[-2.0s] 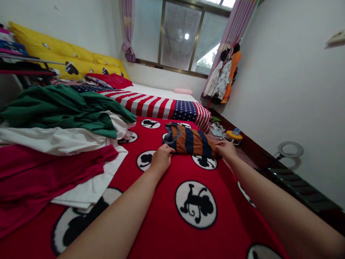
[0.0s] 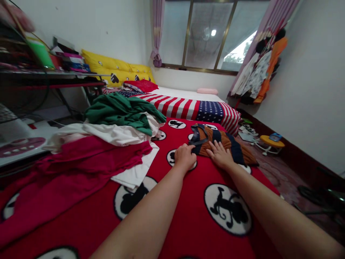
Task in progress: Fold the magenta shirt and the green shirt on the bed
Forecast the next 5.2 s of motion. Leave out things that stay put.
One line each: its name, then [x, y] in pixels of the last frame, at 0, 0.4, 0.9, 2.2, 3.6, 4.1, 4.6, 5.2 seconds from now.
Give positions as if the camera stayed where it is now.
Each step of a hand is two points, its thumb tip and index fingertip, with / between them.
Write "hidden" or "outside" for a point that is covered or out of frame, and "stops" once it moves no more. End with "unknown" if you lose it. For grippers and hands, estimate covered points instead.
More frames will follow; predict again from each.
magenta shirt: [78, 173] [78, 173] [78, 173] [100, 199] [136, 191] [132, 191] [165, 204] [156, 218]
orange and navy striped shirt: [222, 144] [245, 175] stops
left hand: [192, 154]/[195, 147] [186, 163]/[195, 155] [146, 207]/[158, 196] outside [50, 182]/[58, 174] [58, 179]/[68, 171] [102, 198]/[110, 188] [133, 255]/[131, 258]
right hand: [208, 148]/[210, 141] [183, 177]/[183, 163] [184, 179]/[180, 177] [142, 216]/[150, 179] [207, 171]/[201, 169] [179, 208]/[175, 188] unknown

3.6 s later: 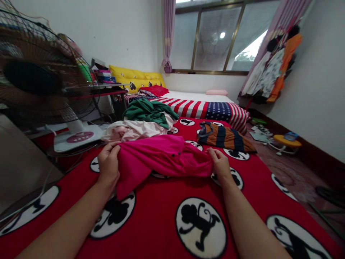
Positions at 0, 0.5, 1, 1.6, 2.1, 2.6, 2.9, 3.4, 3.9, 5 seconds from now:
magenta shirt: [162, 158] [159, 160] [180, 169] [177, 168] [175, 182] [174, 185] [174, 186] [172, 187] [174, 184] [183, 194]
left hand: [120, 146]/[121, 144] [122, 146]/[124, 144] [146, 156]/[148, 153] [165, 184]/[163, 187] [144, 193]/[156, 191] [145, 219]/[166, 207] [147, 215]/[163, 206] [146, 201]/[159, 198] [147, 202]/[160, 199] [156, 180]/[156, 174]
right hand: [209, 148]/[206, 150] [190, 167]/[187, 159] unknown

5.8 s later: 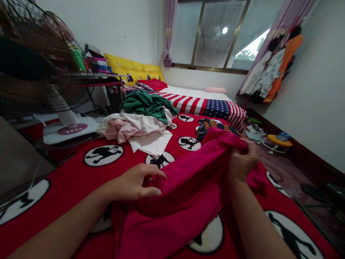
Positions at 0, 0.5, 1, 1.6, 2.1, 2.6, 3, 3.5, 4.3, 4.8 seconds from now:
magenta shirt: [183, 194] [181, 185] [189, 155] [186, 158] [190, 149] [190, 185] [190, 185] [190, 185] [182, 188] [182, 185]
left hand: [161, 197]/[166, 184] [140, 154]/[138, 154] [149, 114]/[150, 106] [136, 206]/[141, 194] [107, 154]/[108, 152] [125, 183]/[126, 182] [181, 153]/[180, 142] [172, 145]/[168, 137] stops

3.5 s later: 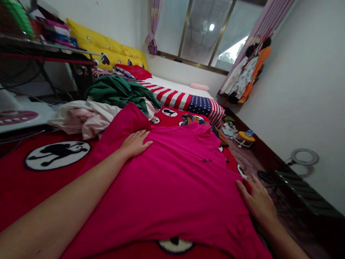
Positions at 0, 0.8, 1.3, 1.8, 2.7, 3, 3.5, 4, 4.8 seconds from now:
magenta shirt: [170, 183] [162, 185] [162, 182] [169, 186] [168, 188] [170, 188] [171, 190] [172, 187] [169, 187]
right hand: [236, 182]/[238, 179] [230, 222]/[231, 223] [276, 234]/[268, 227] unknown

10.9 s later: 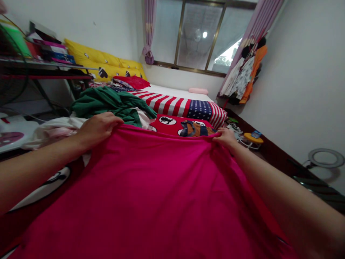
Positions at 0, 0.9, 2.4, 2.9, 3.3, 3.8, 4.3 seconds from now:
magenta shirt: [164, 194] [166, 208] [168, 226] [162, 230] [156, 231] [157, 232] [153, 227]
left hand: [118, 124]/[124, 124] [114, 120]/[113, 116] [164, 191]/[169, 172] [158, 193]/[164, 173] [86, 188]/[98, 187] [115, 166]/[125, 162] [132, 165]/[127, 150]
right hand: [211, 139]/[213, 138] [225, 135]/[224, 134] [211, 166]/[210, 168] [187, 163]/[184, 154] [187, 162]/[184, 154] [187, 162]/[184, 154] [196, 156]/[192, 151]

